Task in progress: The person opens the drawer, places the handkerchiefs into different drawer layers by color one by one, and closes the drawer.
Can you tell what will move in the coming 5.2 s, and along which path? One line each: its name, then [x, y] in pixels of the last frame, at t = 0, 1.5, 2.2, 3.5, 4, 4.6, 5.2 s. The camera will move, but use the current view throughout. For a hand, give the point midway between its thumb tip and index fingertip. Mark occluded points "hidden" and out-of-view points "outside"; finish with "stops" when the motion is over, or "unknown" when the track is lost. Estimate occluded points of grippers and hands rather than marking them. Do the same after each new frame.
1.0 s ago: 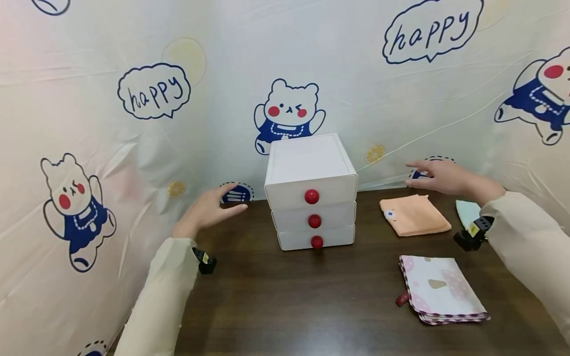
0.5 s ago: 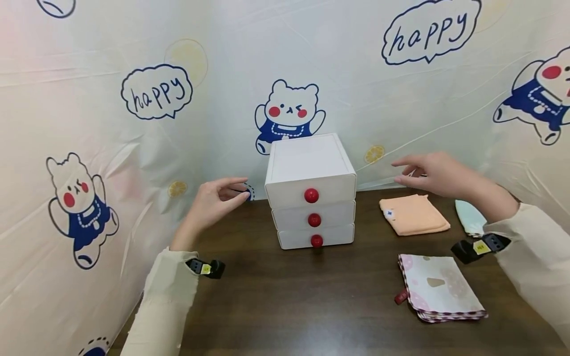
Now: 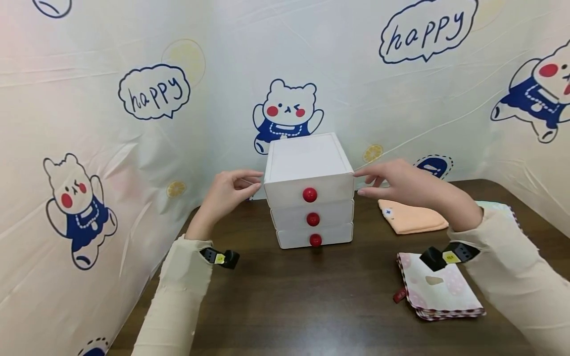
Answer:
white drawer with red knob: [310, 192] [308, 191] [310, 195] [315, 215] [316, 220] [317, 230] [320, 240]
right hand: [349, 185] [299, 196] [301, 200] [305, 228] [306, 234] [308, 246] [311, 259]

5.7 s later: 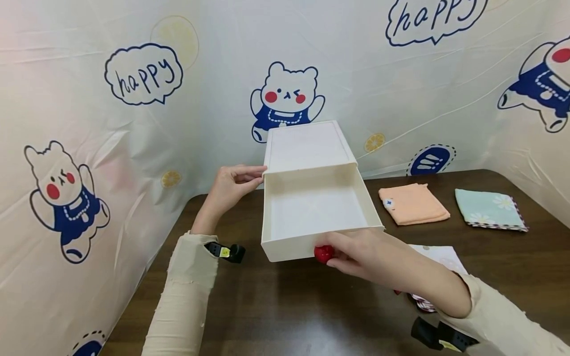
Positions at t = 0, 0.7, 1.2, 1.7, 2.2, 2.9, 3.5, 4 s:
right hand: [314, 257] [326, 254] [357, 249] [388, 242] [408, 234] [438, 237] [447, 252] [457, 261]

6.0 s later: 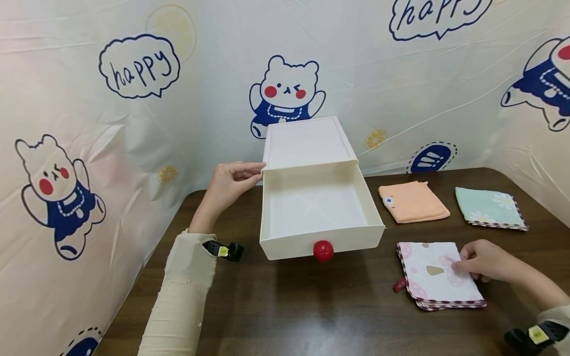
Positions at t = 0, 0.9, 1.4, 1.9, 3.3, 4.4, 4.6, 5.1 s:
white and pink handkerchief with checkered trim: [440, 275] [444, 269] [451, 258] [456, 245] [443, 203] [432, 161] [426, 154] [400, 143]
right hand: [452, 268] [453, 256] [459, 244] [464, 229] [450, 183] [442, 134] [437, 127] [412, 118]

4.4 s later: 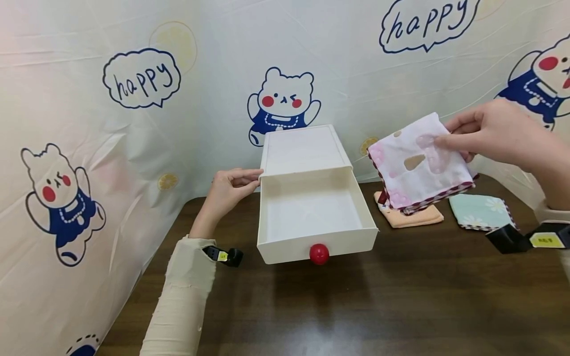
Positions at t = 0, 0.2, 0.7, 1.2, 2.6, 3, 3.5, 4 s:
white and pink handkerchief with checkered trim: [420, 164] [414, 157] [389, 148] [357, 150] [307, 185] [308, 194] [311, 205] [318, 208]
right hand: [430, 139] [425, 132] [400, 124] [368, 129] [314, 166] [312, 176] [313, 185] [322, 189]

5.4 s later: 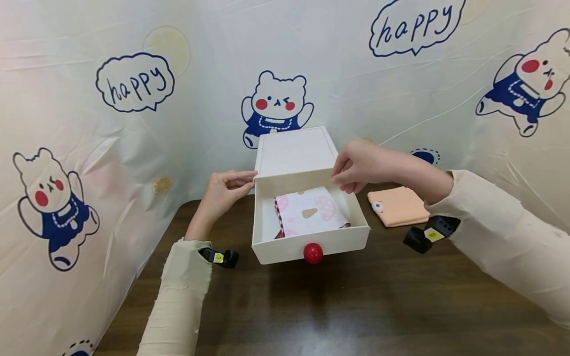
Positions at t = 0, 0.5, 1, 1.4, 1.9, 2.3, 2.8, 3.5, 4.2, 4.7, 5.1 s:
white drawer with red knob: [311, 239] [311, 239] [311, 239] [311, 239] [311, 239] [311, 239] [312, 239] [309, 226] [305, 208] [302, 196] [301, 188]
right hand: [326, 183] [335, 190] [336, 218] [327, 238] [326, 254] [319, 262] [313, 269] [308, 249] [302, 225] [300, 211] [298, 201]

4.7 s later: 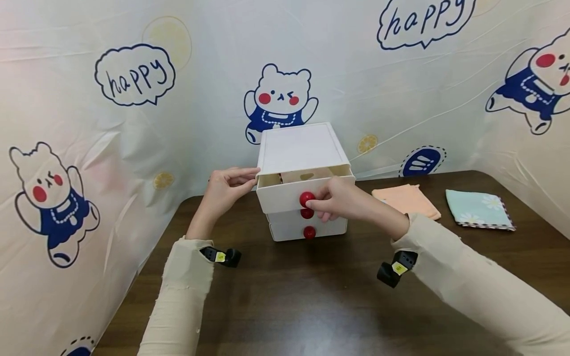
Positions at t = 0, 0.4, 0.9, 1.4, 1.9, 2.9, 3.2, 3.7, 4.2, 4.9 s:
white drawer with red knob: [305, 195] [304, 186] stops
white drawer with red knob: [306, 217] [306, 217] [306, 217] [306, 217] [307, 209] [307, 214] [309, 222] [309, 230] [311, 241] [312, 250]
right hand: [303, 210] [301, 200] [300, 195] [306, 206] [307, 216] [304, 225] [304, 232] [305, 245] [307, 260] [308, 271]

